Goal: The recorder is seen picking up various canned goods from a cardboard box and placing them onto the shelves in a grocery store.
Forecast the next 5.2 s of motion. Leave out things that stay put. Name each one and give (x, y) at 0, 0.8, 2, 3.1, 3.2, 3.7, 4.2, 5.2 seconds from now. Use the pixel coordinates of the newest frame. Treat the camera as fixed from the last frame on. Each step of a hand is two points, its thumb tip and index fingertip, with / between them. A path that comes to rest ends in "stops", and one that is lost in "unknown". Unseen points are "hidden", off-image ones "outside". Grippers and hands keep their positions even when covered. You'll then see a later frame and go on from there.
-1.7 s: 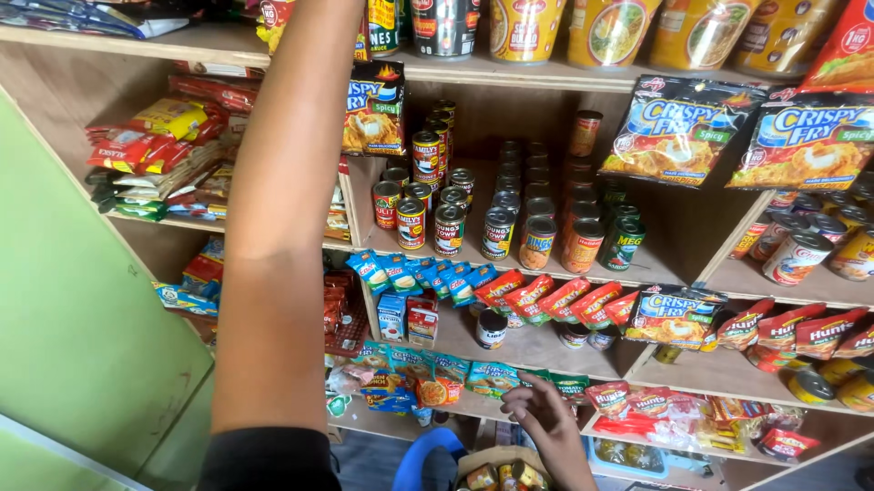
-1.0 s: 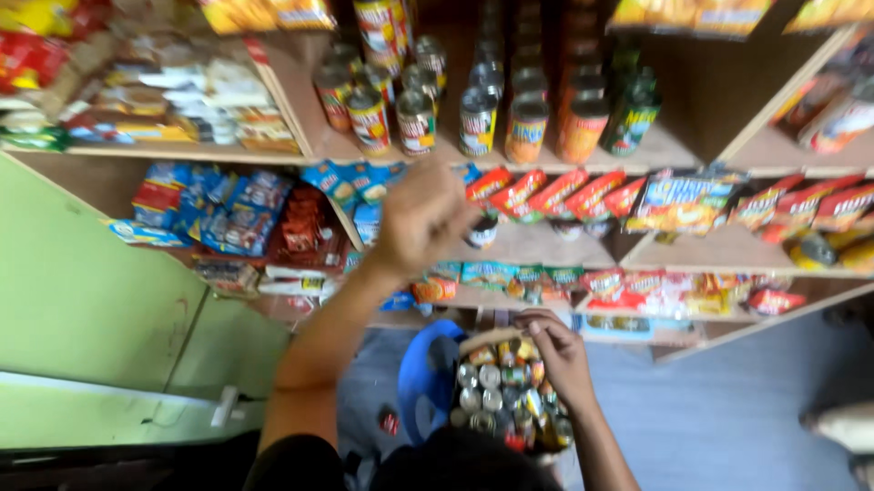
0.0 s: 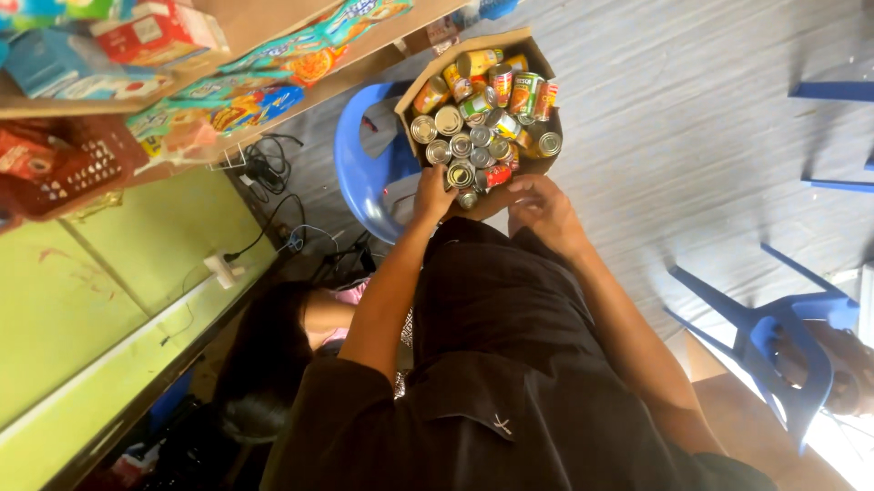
white and blue Liberty milk can: (462, 175) (463, 166) (522, 233) (530, 208) (535, 206) (547, 205) stops
left hand: (458, 189)/(445, 167) (475, 175)/(454, 149) (473, 197)/(491, 126) (353, 53)/(345, 43) (339, 11)/outside outside outside unknown
right hand: (518, 210)/(515, 187) (540, 212)/(537, 202) (534, 237)/(531, 199) (557, 209)/(545, 176) (568, 206)/(555, 173) (584, 207)/(568, 171) (578, 208)/(562, 171) (577, 205)/(562, 170)

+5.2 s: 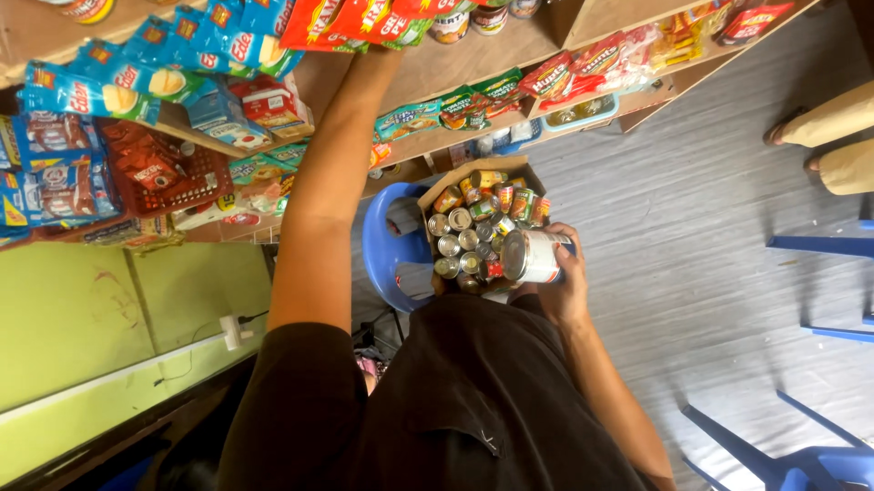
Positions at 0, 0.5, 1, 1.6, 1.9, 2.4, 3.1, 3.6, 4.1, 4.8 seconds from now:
white and blue Liberty milk can: (535, 256) (534, 255) (545, 240) (511, 239) (528, 245) (528, 244) (459, 88) (453, 81) hidden hidden
right hand: (561, 249)/(549, 228) (560, 249)/(548, 228) (539, 254)/(572, 221) (497, 266)/(534, 221) (558, 245)/(539, 226) (562, 231)/(506, 246) (550, 245)/(518, 234) (552, 247)/(528, 238) (554, 248)/(534, 240) (550, 278)/(549, 289)

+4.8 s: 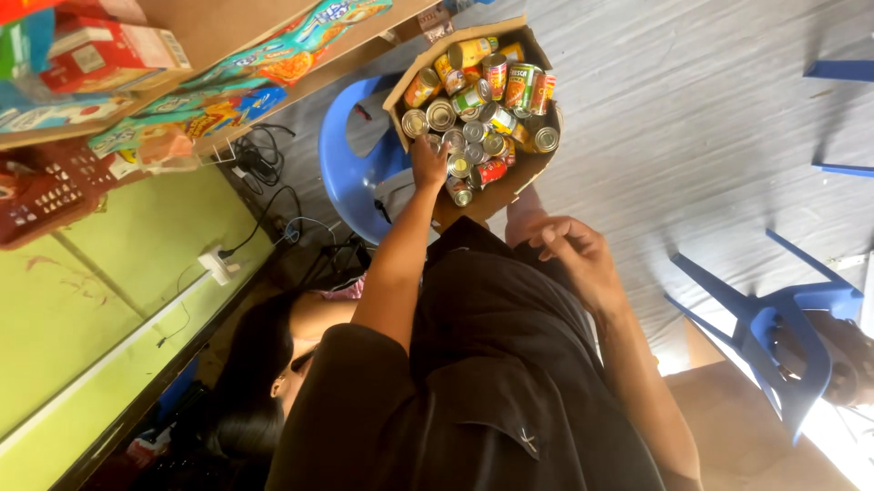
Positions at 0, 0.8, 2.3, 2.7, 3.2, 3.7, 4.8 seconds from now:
white and blue Liberty milk can: (440, 116) (440, 101) hidden (528, 273) (530, 279) (525, 281) (551, 238)
left hand: (448, 141)/(429, 132) (453, 112)/(430, 87) (551, 457)/(640, 389) (422, 227)/(485, 158) (509, 269)/(518, 237) (518, 291)/(520, 256) (541, 314)/(496, 221)
right hand: (548, 233)/(547, 244) (552, 232)/(548, 225) (554, 300)/(545, 244) (523, 313)/(545, 264) (617, 361)/(584, 239) (657, 316)/(597, 228) (623, 263)/(597, 219)

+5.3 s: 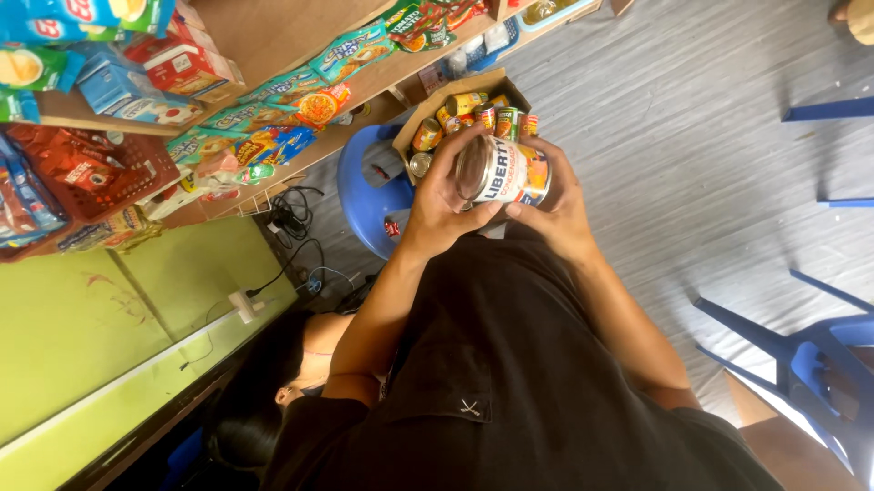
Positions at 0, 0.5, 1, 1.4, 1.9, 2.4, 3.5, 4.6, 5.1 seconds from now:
white and blue Liberty milk can: (501, 170) (502, 158) (500, 165) (503, 164) (504, 159) (512, 157) (541, 138) (450, 64) outside
left hand: (497, 207)/(478, 126) (496, 182)/(470, 119) (478, 166)/(470, 121) (474, 164)/(474, 121) (494, 175)/(479, 114) (519, 187)/(494, 103) outside (474, 95)/(431, 26) outside
right hand: (506, 208)/(527, 139) (491, 199)/(539, 130) (486, 205)/(532, 140) (489, 202)/(532, 142) (494, 198)/(537, 138) (499, 187)/(540, 125) (518, 177)/(556, 116) (487, 170)/(524, 104) (498, 182)/(520, 134)

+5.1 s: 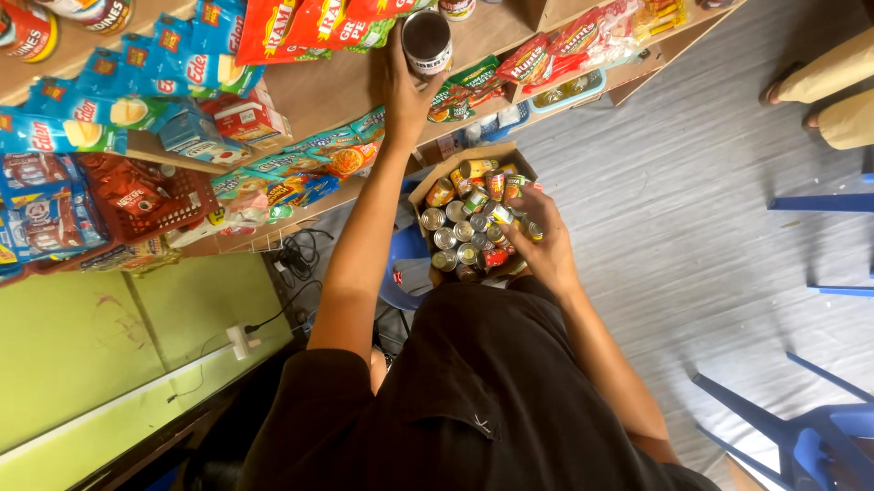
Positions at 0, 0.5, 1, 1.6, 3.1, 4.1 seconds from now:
white and blue Liberty milk can: (427, 44) (432, 52) hidden hidden (445, 67) (445, 67)
small metal food can: hidden hidden hidden hidden (536, 226) (580, 196)
left hand: (448, 72)/(401, 21) (449, 75)/(408, 33) (450, 213)/(445, 210) (445, 274)/(440, 265) (529, 238)/(534, 211) (591, 211)/(598, 181)
right hand: (502, 229)/(523, 189) (504, 232)/(519, 196) (529, 247)/(524, 247) (528, 262)/(531, 259) (531, 246)/(532, 200) (571, 221)/(578, 168)

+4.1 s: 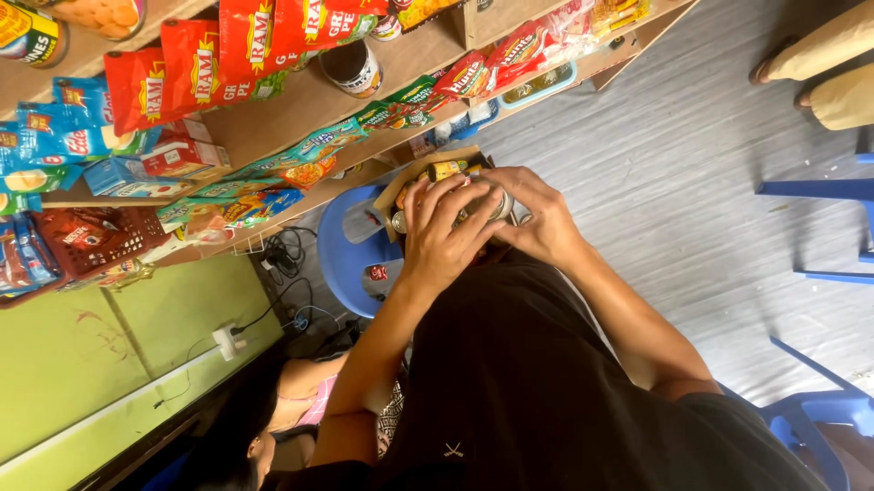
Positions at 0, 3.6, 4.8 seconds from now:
left hand: (497, 219)/(496, 190) (415, 233)/(409, 225) (458, 228)/(449, 209)

